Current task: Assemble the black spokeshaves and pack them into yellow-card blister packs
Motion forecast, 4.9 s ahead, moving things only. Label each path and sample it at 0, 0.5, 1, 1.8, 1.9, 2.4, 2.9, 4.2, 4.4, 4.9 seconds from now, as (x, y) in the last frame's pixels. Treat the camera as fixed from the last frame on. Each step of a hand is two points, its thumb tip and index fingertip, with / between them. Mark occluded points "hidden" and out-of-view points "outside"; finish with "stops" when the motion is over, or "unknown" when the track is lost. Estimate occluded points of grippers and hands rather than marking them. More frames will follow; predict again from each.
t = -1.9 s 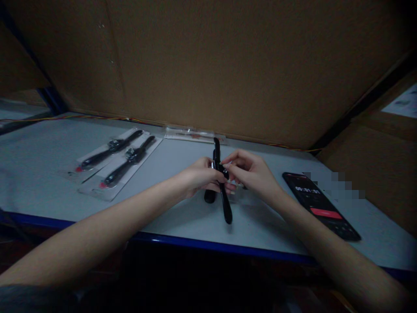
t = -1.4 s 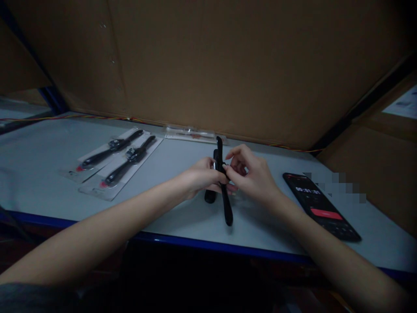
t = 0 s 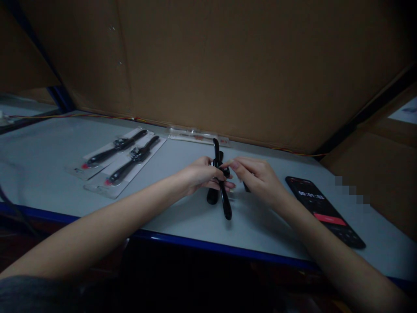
black spokeshave: (221, 173) (221, 174) (223, 176) (222, 176) (222, 176) (218, 186) (216, 186) (217, 178) (216, 174) (206, 170)
left hand: (228, 180)/(229, 172) (229, 181)/(229, 171) (230, 184)/(230, 170) (230, 189)/(229, 172) (229, 187)/(228, 172) (228, 195)/(230, 188) (225, 198)/(230, 188) (225, 189)/(222, 167) (223, 184)/(225, 170) (209, 163)/(219, 169)
right hand: (231, 165)/(228, 178) (231, 165)/(231, 177) (226, 170)/(235, 177) (227, 168)/(235, 183) (229, 166)/(235, 183) (227, 187)/(225, 183) (220, 184)/(230, 192) (220, 172)/(229, 180) (226, 155)/(229, 167) (218, 145)/(215, 147)

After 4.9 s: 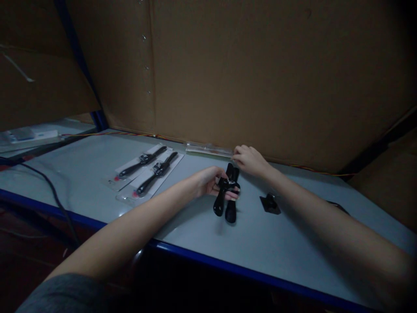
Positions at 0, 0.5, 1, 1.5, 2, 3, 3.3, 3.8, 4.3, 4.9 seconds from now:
black spokeshave: (225, 186) (225, 187) (224, 188) (224, 189) (224, 187) (224, 184) (212, 171) (212, 173) (215, 178) (229, 191)
yellow backing card: (212, 151) (211, 151) (211, 147) (210, 147) (212, 152) (227, 151) (250, 164) (210, 210) stops
left hand: (229, 180)/(239, 185) (228, 182)/(236, 188) (229, 184)/(235, 187) (228, 185)/(236, 186) (228, 183)/(236, 186) (225, 169)/(234, 179) (216, 162)/(221, 168) (216, 165)/(222, 169) (222, 169)/(226, 174) (240, 166)/(242, 186)
right hand: (235, 161)/(232, 162) (227, 158)/(228, 156) (230, 147)/(227, 146) (229, 148)/(228, 147) (234, 153)/(229, 151) (255, 149)/(246, 146) (266, 151)/(261, 150) (244, 162)/(229, 158) (225, 147)/(225, 147) (249, 179)/(239, 175)

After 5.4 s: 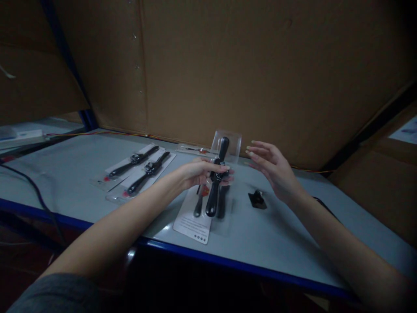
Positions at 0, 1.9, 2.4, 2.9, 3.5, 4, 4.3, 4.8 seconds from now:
black spokeshave: (218, 173) (194, 156) (196, 159) (195, 163) (195, 163) (196, 164) (195, 164) (204, 172)
yellow backing card: (199, 205) (196, 179) (307, 137) (325, 176) (328, 177) (324, 175) (322, 174) (282, 180)
clear plastic blister shell: hidden (192, 154) (196, 158) (204, 161) (208, 161) (210, 162) (210, 162) (220, 170)
left hand: (230, 171)/(231, 169) (198, 158)/(206, 150) (196, 161)/(208, 153) (196, 166)/(213, 154) (197, 167)/(215, 155) (198, 168)/(214, 156) (197, 170)/(214, 155) (207, 177)/(222, 163)
right hand: (253, 157)/(253, 144) (214, 144)/(214, 142) (333, 142)/(342, 146) (390, 159)/(377, 178) (369, 157)/(374, 176) unknown

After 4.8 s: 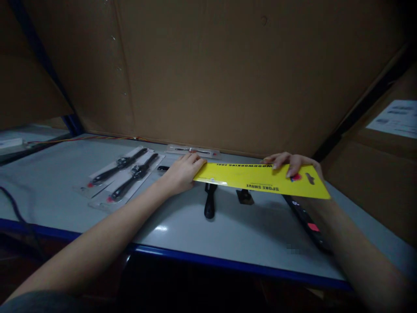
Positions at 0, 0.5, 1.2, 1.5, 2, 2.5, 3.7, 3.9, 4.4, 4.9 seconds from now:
black spokeshave: (192, 173) (191, 176) (190, 180) (196, 185) hidden hidden hidden (156, 167) (146, 183) (148, 183)
yellow backing card: (259, 177) (245, 173) (223, 181) (213, 186) (202, 189) (231, 179) (198, 181) (156, 170) (145, 186) (147, 187)
clear plastic blister shell: (192, 172) (191, 175) (190, 179) (196, 185) (201, 189) (230, 180) (198, 184) (156, 168) (145, 184) (148, 185)
left hand: (195, 177)/(209, 163) (203, 175)/(211, 161) (203, 189)/(212, 167) (211, 197)/(219, 174) (222, 204)/(232, 178) (217, 177)/(206, 147) (168, 194)/(180, 175) (140, 188)/(162, 169) (126, 212)/(148, 190) (185, 184)/(176, 186)
right hand: (294, 175)/(292, 179) (273, 163)/(258, 148) (248, 176)/(237, 164) (232, 185)/(231, 174) (229, 186)/(234, 178) (250, 174)/(250, 165) (250, 175)/(248, 157) (255, 167)/(250, 158) (252, 170)/(248, 166) (248, 176)/(243, 175)

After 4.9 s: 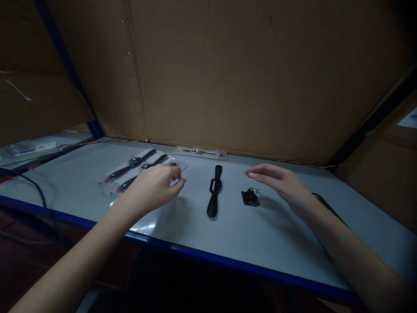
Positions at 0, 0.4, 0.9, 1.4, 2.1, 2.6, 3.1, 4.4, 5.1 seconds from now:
black spokeshave: (216, 187) (217, 187) (215, 174) (215, 181) (211, 183) (217, 186) (224, 191) stops
flat steel blade: (250, 200) (250, 200) (251, 197) (249, 197) (248, 198) (243, 204) (227, 189) (220, 185) (219, 191)
black cap iron: (250, 194) hidden hidden hidden hidden (260, 193) (244, 177) (246, 180) (235, 184)
left hand: (188, 182)/(181, 184) (228, 187)/(213, 185) (224, 171)/(220, 172) (222, 176)/(221, 177) (219, 178)/(225, 182) (220, 175)/(228, 185) (225, 182)/(236, 184) (234, 192)/(237, 190) (234, 192)/(240, 191)
right hand: (252, 176)/(247, 175) (250, 191)/(255, 187) (248, 202)/(249, 192) (246, 194)/(251, 192) (253, 207)/(255, 195) (246, 204)/(248, 202) (229, 182)/(230, 181) (242, 174)/(245, 172) (234, 177)/(236, 178)

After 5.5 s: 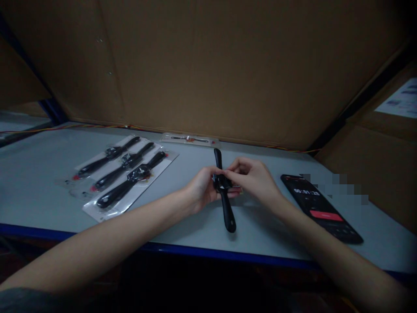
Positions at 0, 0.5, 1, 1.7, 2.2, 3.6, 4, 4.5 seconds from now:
small silver thumbscrew: (253, 177) (253, 177) (253, 177) (248, 178) (225, 176) (222, 179) stops
left hand: (224, 176)/(235, 176) (228, 180)/(234, 180) (228, 184)/(232, 181) (223, 176)/(230, 179) (223, 172)/(236, 179) stops
right hand: (226, 173)/(229, 175) (234, 162)/(234, 167) (249, 160)/(249, 165) (246, 177)/(246, 172) (227, 178)/(228, 174) (228, 180)/(226, 184) stops

